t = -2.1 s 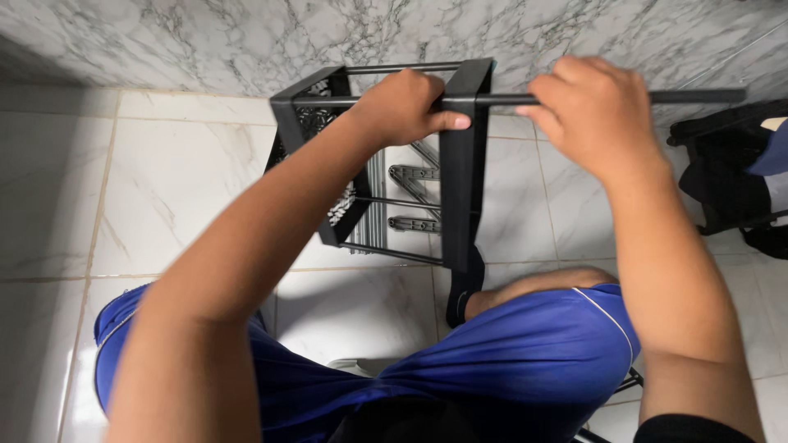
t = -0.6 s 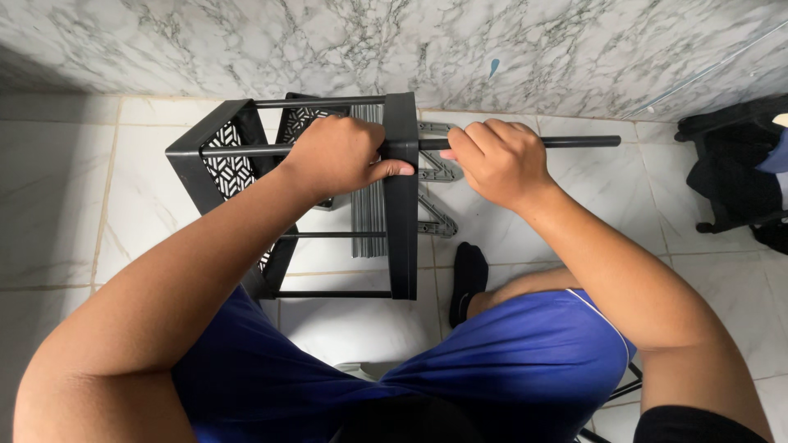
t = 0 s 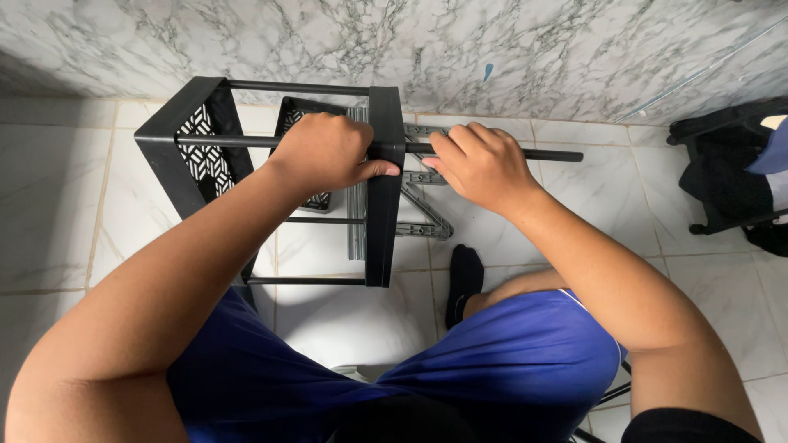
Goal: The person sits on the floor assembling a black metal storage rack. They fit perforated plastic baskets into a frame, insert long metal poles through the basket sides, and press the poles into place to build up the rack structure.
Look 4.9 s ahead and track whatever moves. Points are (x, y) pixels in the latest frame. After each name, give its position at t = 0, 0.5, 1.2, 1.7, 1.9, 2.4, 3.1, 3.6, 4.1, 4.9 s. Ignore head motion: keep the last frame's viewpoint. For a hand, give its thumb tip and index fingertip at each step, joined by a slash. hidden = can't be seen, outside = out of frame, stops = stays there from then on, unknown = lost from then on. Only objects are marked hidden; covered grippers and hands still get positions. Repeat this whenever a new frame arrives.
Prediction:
black basket rack frame: (289, 185) (285, 206) (262, 198) (274, 196) (276, 200) (290, 211) (272, 183) (272, 194) (274, 179) (277, 196)
black metal pole: (495, 153) (514, 186) (482, 196) (499, 164) (500, 175) (504, 190) (490, 164) (497, 166) (499, 175) (501, 149)
left hand: (395, 175)/(346, 157) (406, 207)/(351, 184) (387, 211)/(339, 186) (395, 186)/(342, 166) (399, 196)/(344, 175) (402, 202)/(352, 182) (392, 185)/(340, 166) (394, 188)/(339, 167) (393, 191)/(337, 170) (396, 182)/(338, 161)
right hand: (428, 163)/(439, 144) (434, 182)/(462, 186) (414, 187)/(432, 195) (424, 164)/(441, 159) (430, 175)/(446, 174) (429, 183)/(446, 186) (421, 181)/(420, 137) (431, 173)/(429, 155) (423, 171)/(423, 154) (420, 158)/(455, 150)

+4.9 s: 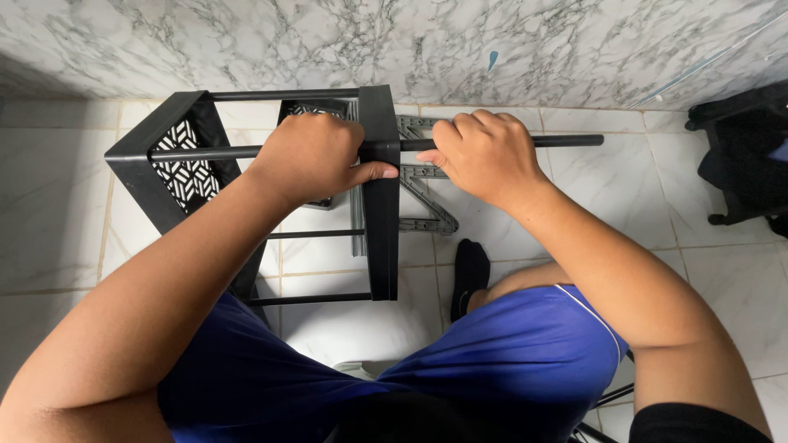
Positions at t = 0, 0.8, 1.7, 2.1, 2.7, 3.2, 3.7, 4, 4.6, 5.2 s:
black basket rack frame: (273, 197) (291, 201) (413, 145) (447, 146) (448, 161) stops
black metal pole: (502, 143) (490, 154) (407, 61) (389, 85) (389, 112) (377, 132) (370, 133) stops
black metal pole: hidden hidden hidden hidden hidden hidden hidden hidden (318, 170) (280, 165)
left hand: (393, 179)/(335, 160) (396, 178)/(345, 162) (379, 157)/(357, 150) (342, 182)/(337, 167) (318, 172)/(313, 166) (296, 157)/(292, 157) (265, 173)/(267, 160) (261, 214)/(263, 188) (296, 244)/(294, 224) (281, 215)/(278, 185)
right hand: (418, 155)/(454, 146) (412, 160)/(430, 147) (428, 173)/(440, 162) (436, 177)/(442, 169) (435, 201)/(442, 191) (397, 204)/(419, 204) (299, 195)/(310, 198) (293, 209)/(294, 196) (307, 201)/(319, 203) (288, 173)/(299, 171)

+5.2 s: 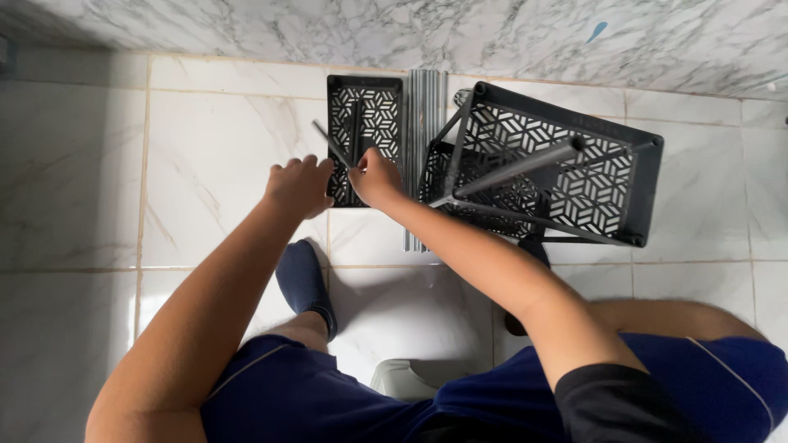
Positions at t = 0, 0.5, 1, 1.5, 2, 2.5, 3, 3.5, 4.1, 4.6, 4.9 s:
black basket rack frame: (536, 166) (536, 166) (536, 166) (536, 162) (527, 168) (510, 185) (523, 198) (467, 228) (455, 249) (437, 243) (421, 246)
black metal pole: (517, 169) (517, 169) (517, 169) (580, 117) (665, 81) (716, 57) hidden hidden hidden hidden hidden
black metal pole: (335, 148) (519, 245) (754, 70) (646, 56) (564, 104) (475, 105) (630, 32) (553, 74) (616, 176) (647, 175) (646, 177)
left hand: (330, 201)/(327, 166) (352, 170)/(343, 149) (453, 172)/(414, 198) (476, 145)/(477, 166) (482, 70)/(468, 115) (467, 59)/(480, 110) (549, 211)/(532, 140) (495, 208)/(497, 111) (475, 213)/(481, 123) (477, 218)/(480, 134) (476, 220)/(477, 143)
right hand: (344, 158)/(355, 155) (506, 221)/(515, 222) (770, 114)/(779, 89) (609, 146)/(621, 148) (565, 147)/(566, 156) (505, 160)/(510, 169) (564, 96)/(565, 111) (586, 125)/(579, 134) (582, 181)/(582, 159) (584, 175)/(590, 158) (572, 181)/(587, 166)

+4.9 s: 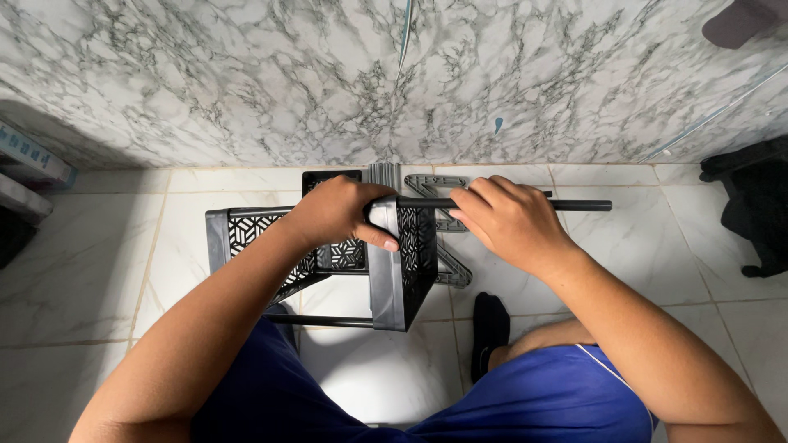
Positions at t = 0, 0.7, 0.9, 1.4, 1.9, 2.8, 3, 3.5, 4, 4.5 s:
black basket rack frame: (330, 258) (321, 267) (320, 268) (317, 270) (317, 268) (315, 267) (316, 267) (311, 266) (304, 264) (302, 267)
black metal pole: (547, 194) (485, 201) (469, 203) (432, 207) (433, 207) (432, 206) (430, 209) (431, 206) (424, 208) (426, 210)
black metal pole: (505, 203) (510, 210) (509, 211) (511, 215) (516, 215) (515, 217) (515, 218) (517, 225) (504, 226) (508, 230)
left hand: (395, 253)/(396, 199) (404, 262)/(400, 206) (405, 264)/(400, 210) (408, 267)/(401, 212) (414, 267)/(405, 213) (417, 270)/(407, 219) (418, 270)/(406, 220) (416, 271)/(406, 218) (411, 272)/(398, 220) (411, 276)/(400, 222)
right hand: (457, 213)/(461, 200) (458, 224)/(464, 207) (456, 225)/(460, 208) (448, 224)/(455, 215) (446, 230)/(458, 215) (445, 228)/(451, 218) (445, 229)/(449, 216) (440, 230)/(447, 218) (433, 229)/(444, 222) (433, 236)/(446, 226)

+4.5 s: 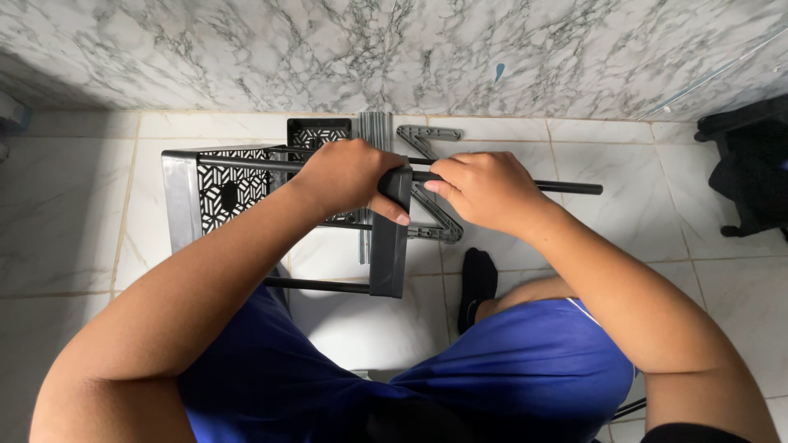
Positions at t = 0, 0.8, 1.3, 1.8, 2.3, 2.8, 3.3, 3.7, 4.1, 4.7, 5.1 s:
black basket rack frame: (289, 219) (287, 223) (311, 222) (300, 222) (299, 219) (309, 221) (300, 211) (300, 215) (299, 209) stops
black metal pole: (421, 161) (417, 166) (444, 168) (478, 159) (457, 168) (452, 163) (469, 142) (473, 145) (473, 137) (459, 146) (445, 144)
black metal pole: (507, 183) (500, 188) (528, 180) (539, 190) (524, 205) (534, 177) (529, 172) (532, 182) (533, 196) (519, 202) (506, 190)
left hand: (405, 230)/(393, 174) (402, 231)/(385, 179) (376, 177)/(347, 179) (382, 186)/(338, 181) (385, 195)/(341, 192) (401, 174)/(368, 177) (398, 173)/(357, 179) (406, 186)/(367, 190) (411, 199)/(370, 199) (410, 202)/(367, 205) (411, 195)/(368, 200)
right hand: (428, 189)/(443, 178) (423, 185)/(447, 189) (455, 186)/(475, 178) (461, 185)/(494, 193) (456, 198)/(478, 201) (458, 181)/(491, 182) (442, 179)/(461, 171) (442, 187)/(469, 185) (443, 197)/(470, 196) (440, 199)/(462, 204) (438, 203)/(455, 192)

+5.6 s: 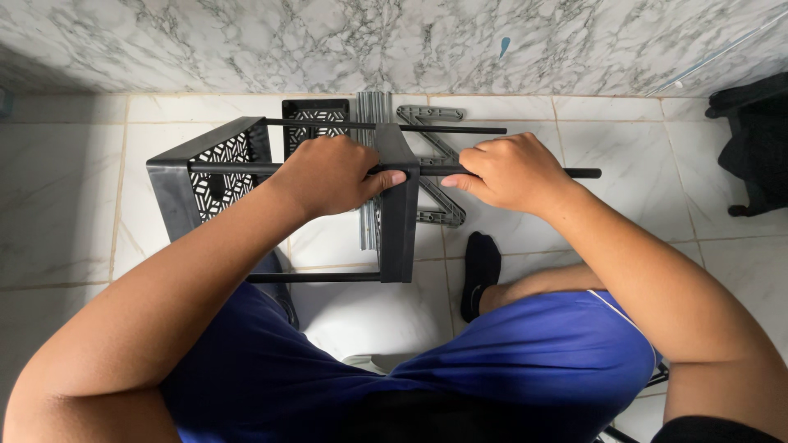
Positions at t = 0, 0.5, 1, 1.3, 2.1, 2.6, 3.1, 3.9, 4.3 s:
black basket rack frame: (289, 201) (290, 218) (286, 217) (287, 218) (282, 214) (279, 213) (281, 208) (375, 190) (448, 167)
black metal pole: (453, 129) (440, 164) (430, 156) (430, 157) (457, 148) (457, 149) (449, 144) (587, 107) (663, 86)
black metal pole: (510, 171) (508, 180) (473, 174) (473, 176) (518, 170) (514, 181) (511, 158) (611, 127) (447, 42)
left hand: (402, 176)/(362, 179) (371, 172)/(326, 187) (368, 168)/(317, 185) (371, 171)/(321, 188) (365, 167)/(315, 181) (369, 172)/(315, 187) (365, 158)/(318, 170) (385, 119)/(348, 137) (370, 124)/(357, 113)
right hand: (446, 182)/(483, 174) (462, 165)/(469, 153) (492, 151)/(467, 96) (491, 145)/(461, 111) (469, 178)/(514, 174) (466, 181)/(506, 188) (460, 157)/(498, 169) (446, 125)/(443, 103) (446, 99)/(474, 107)

